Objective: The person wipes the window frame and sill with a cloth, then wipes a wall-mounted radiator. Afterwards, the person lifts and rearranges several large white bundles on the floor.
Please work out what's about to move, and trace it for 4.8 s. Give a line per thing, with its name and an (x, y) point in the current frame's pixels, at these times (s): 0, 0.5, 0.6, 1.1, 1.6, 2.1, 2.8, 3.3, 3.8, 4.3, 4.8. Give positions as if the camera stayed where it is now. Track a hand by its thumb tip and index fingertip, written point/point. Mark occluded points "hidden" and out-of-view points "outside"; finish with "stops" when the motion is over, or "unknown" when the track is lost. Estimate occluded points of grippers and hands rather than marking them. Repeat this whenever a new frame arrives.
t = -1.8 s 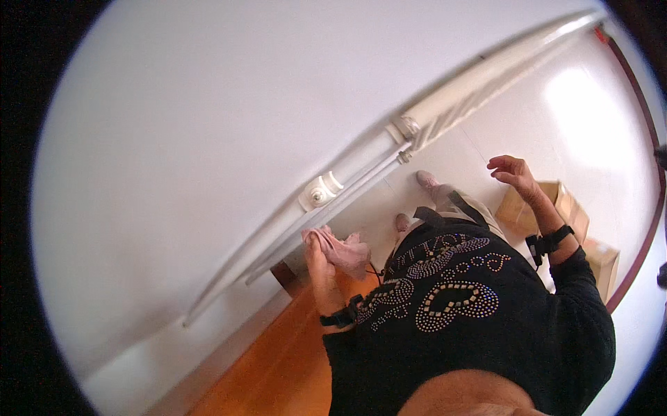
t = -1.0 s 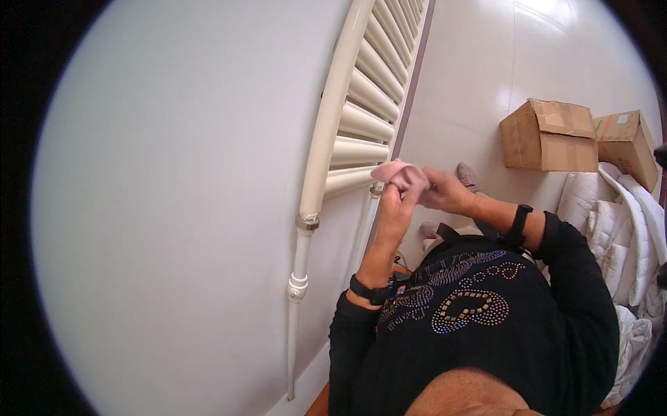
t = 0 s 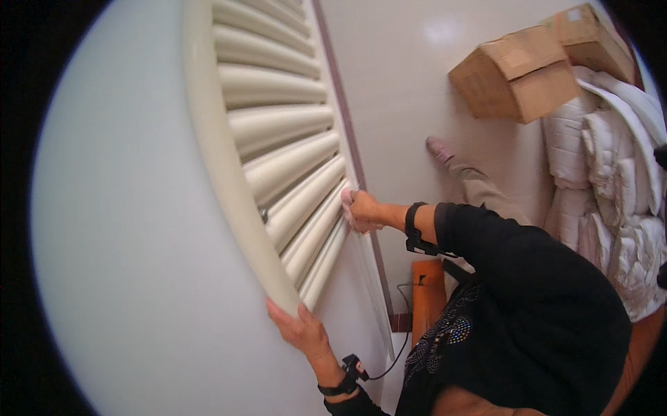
pink cloth: (351, 209) (512, 132) (542, 146) (545, 260) (557, 240) (545, 265) (605, 151) (606, 99) (605, 162) (596, 89) (600, 27)
left hand: (300, 304)/(266, 299) (296, 288)/(261, 287) (293, 284)/(258, 283) (322, 220)/(286, 203) (462, 99)/(443, 64) (487, 72)/(482, 47) (438, 143)/(412, 133) (423, 186)/(398, 181) (429, 135)/(404, 122) (452, 138)/(431, 129) outside
right hand: (351, 208)/(348, 206) (509, 127)/(504, 130) (537, 142)/(532, 142) (554, 246)/(550, 245) (565, 237)/(561, 237) (555, 258)/(554, 255) (603, 138)/(596, 136) (617, 94)/(612, 90) (613, 152)/(608, 153) (608, 90)/(601, 91) (598, 22)/(593, 20)

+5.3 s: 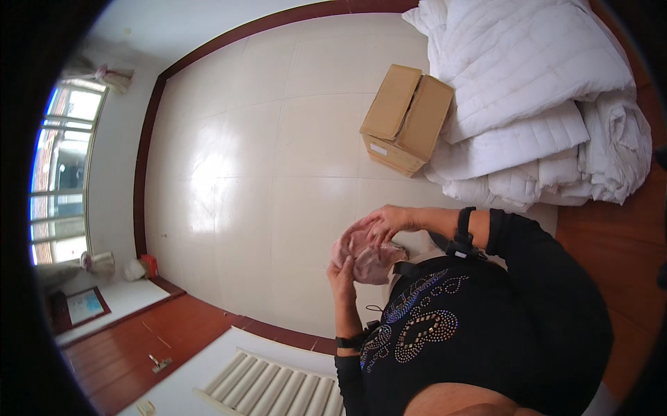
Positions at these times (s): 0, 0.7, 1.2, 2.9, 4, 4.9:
pink cloth: (367, 254) (300, 271) (292, 210) (371, 280) (403, 189) (417, 153)
cardboard box with white label: (406, 119) (406, 119) (408, 121) (409, 346) hidden hidden
left hand: (348, 257)/(345, 247) (287, 270)/(286, 265) (280, 209)/(283, 206) (371, 279)/(373, 266) (409, 178)/(406, 175) (406, 135)/(404, 137)
right hand: (375, 233)/(364, 226) (420, 158)/(410, 163) (426, 160)/(420, 163) (373, 385)/(374, 385) (495, 350)/(493, 348) (582, 141)/(576, 141)

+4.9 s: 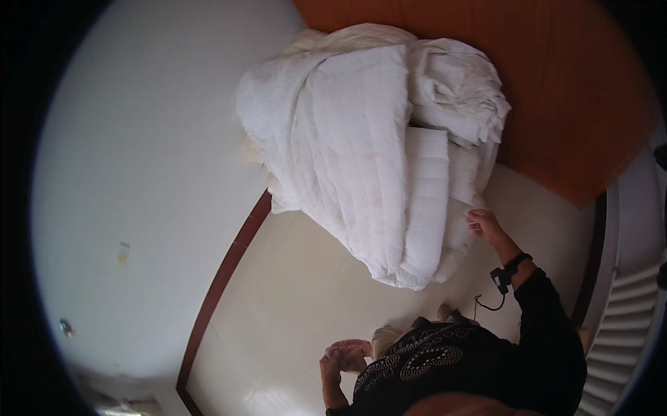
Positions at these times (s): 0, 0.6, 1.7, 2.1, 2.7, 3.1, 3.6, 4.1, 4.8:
pink cloth: (351, 354) (303, 337) (269, 328) (261, 315) (259, 269) (280, 313) (274, 312) (274, 349) (276, 356)
large folded white quilt: (339, 151) (348, 165) (320, 157) (303, 158) (302, 152) (304, 159) (262, 185) (242, 222) (247, 276)
left hand: (337, 352)/(340, 349) (295, 331)/(297, 330) (264, 324)/(267, 323) (257, 310)/(260, 310) (252, 266)/(256, 264) (274, 308)/(277, 307) (269, 305)/(274, 306) (268, 344)/(273, 344) (270, 352)/(274, 351)
right hand: (469, 214)/(468, 214) (414, 128)/(435, 124) (403, 135)/(415, 133) (367, 214)/(379, 209) (355, 87)/(372, 72) (343, 118)/(345, 108) (318, 200)/(311, 189) (293, 289)/(289, 278) (388, 287)/(398, 271)

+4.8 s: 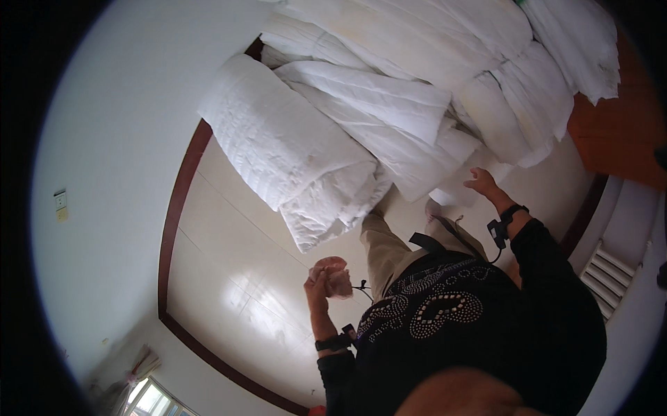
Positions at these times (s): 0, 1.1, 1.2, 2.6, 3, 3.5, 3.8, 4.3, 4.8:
pink cloth: (333, 277) (383, 310) (384, 309) (365, 293) (361, 280) (323, 242) (358, 214) (354, 206) (345, 205)
thin white quilt: (380, 120) (396, 118) (395, 118) (248, 113) (308, 133) stops
left hand: (324, 272)/(326, 267) (377, 307)/(380, 307) (378, 306)/(382, 306) (358, 291)/(361, 287) (352, 277)/(356, 272) (311, 233)/(314, 231) (343, 202)/(344, 199) (338, 192)/(341, 190) (341, 182)/(350, 187)
right hand: (463, 185)/(470, 170) (448, 154)/(444, 130) (448, 155)/(446, 131) (202, 135)/(198, 128) (259, 48)/(262, 52) (547, 154)/(550, 157) (536, 128)/(538, 131) (536, 80)/(537, 81) (538, 14)/(544, 17)

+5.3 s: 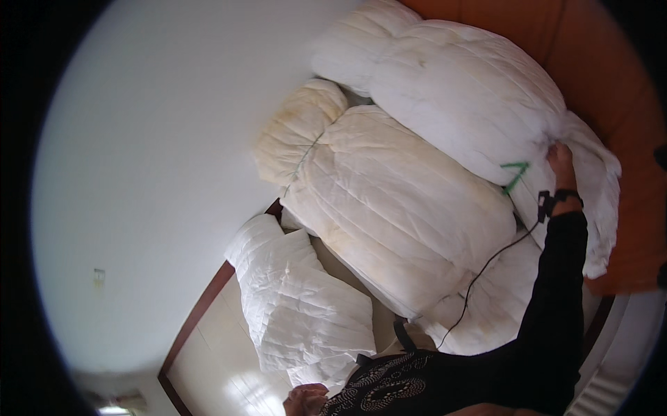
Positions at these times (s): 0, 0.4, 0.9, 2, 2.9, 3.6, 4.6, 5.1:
pink cloth: (310, 397) (316, 393) (318, 384) (305, 381) (315, 387) outside outside outside
white bundle with green tie: (474, 104) (466, 106) (474, 116) (433, 204) (427, 178) (365, 224) (318, 304) (325, 322)
left hand: (302, 392)/(316, 388) (305, 386)/(308, 386) (311, 376)/(317, 376) (298, 373)/(305, 371) (309, 381)/(314, 379) (298, 415)/(303, 414) outside outside
right hand: (553, 137)/(549, 137) (549, 134)/(541, 131) (532, 180)/(524, 175) (405, 376)/(391, 345) (424, 229)/(440, 217) (461, 291)/(481, 260) (330, 376)/(329, 372) (310, 388)/(312, 376)

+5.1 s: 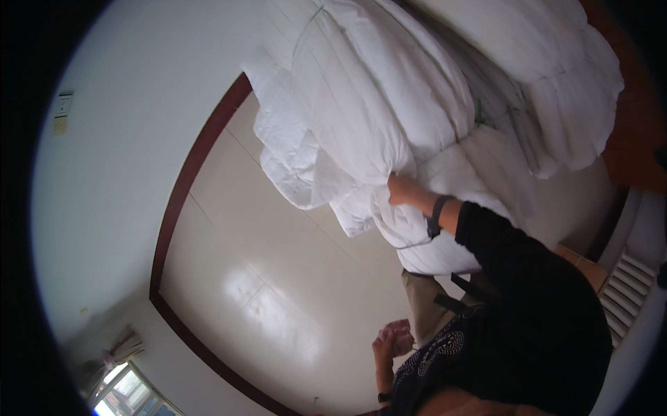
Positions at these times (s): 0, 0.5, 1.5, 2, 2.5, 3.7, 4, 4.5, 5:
pink cloth: (398, 337) (418, 321) (478, 284) (508, 284) (636, 213) (595, 180) (593, 165) (583, 98) (566, 77)
white bundle with green tie: (396, 114) (435, 116) stops
yellow-stained white bundle: (537, 52) (537, 52) (537, 52) (537, 52) (537, 52) (537, 52) (550, 44) (527, 36) (513, 40)
left hand: (391, 332)/(391, 332) (413, 319)/(412, 315) (483, 293)/(481, 269) (513, 270)/(509, 270) (636, 213)/(638, 204) (596, 167)/(591, 158) (594, 148)/(583, 140) (591, 92)/(587, 88) (577, 85)/(573, 83)
right hand: (392, 199)/(391, 182) (514, 139)/(510, 133) (551, 237)/(548, 229) (628, 239)/(629, 232) unknown

